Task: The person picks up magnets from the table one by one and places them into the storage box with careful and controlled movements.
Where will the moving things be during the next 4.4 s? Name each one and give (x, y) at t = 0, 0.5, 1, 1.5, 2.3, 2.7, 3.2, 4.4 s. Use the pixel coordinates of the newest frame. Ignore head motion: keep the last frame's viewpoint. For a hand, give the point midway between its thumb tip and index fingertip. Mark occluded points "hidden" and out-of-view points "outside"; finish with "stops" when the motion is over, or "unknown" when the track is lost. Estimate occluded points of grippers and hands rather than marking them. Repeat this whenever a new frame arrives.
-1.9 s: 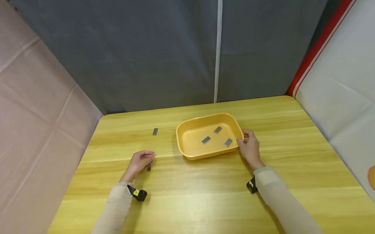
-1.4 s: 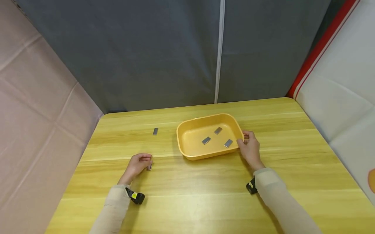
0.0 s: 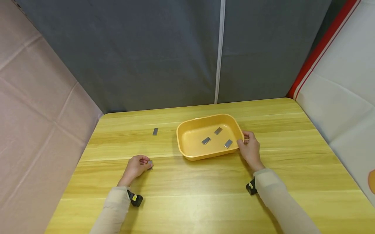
small gray rectangular magnet: (150, 165) (151, 165) (151, 163) (151, 164) (151, 163) (151, 162) (151, 163) (157, 159)
left hand: (149, 164) (149, 164) (150, 165) (150, 166) (150, 166) (150, 166) (149, 167) (156, 158)

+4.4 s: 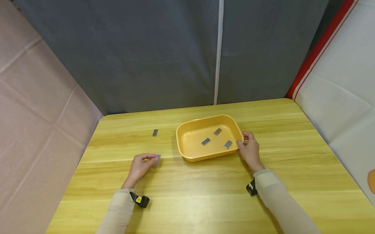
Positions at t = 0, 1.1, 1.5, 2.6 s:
small gray rectangular magnet: (157, 160) (175, 146) (181, 142) (191, 136)
left hand: (156, 159) (173, 145) (179, 141) (190, 135)

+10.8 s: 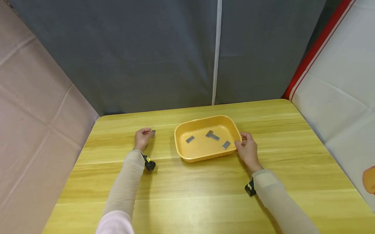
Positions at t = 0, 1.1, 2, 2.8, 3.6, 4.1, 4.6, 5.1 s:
small gray rectangular magnet: (153, 133) (153, 133) (154, 133) (154, 135) (156, 136) (156, 135) (160, 135) (163, 133)
left hand: (151, 132) (151, 134) (152, 135) (152, 136) (154, 137) (154, 137) (158, 136) (160, 136)

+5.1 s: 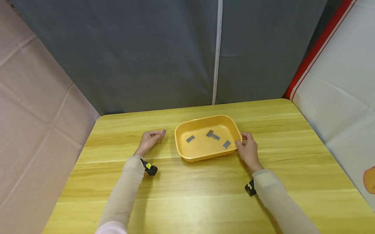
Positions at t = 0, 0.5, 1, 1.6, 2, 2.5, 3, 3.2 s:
small gray rectangular magnet: (163, 133) (170, 129) (177, 131) (185, 135) (191, 138) (197, 142) (200, 145) (199, 147)
left hand: (160, 135) (168, 130) (175, 132) (183, 136) (189, 138) (194, 142) (197, 146) (197, 147)

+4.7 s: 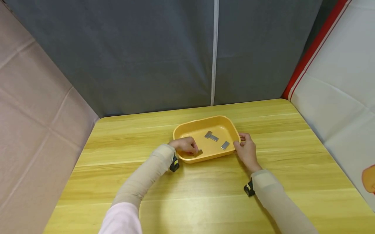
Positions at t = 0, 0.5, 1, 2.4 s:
left hand: (196, 155) (196, 154) (197, 154) (192, 132)

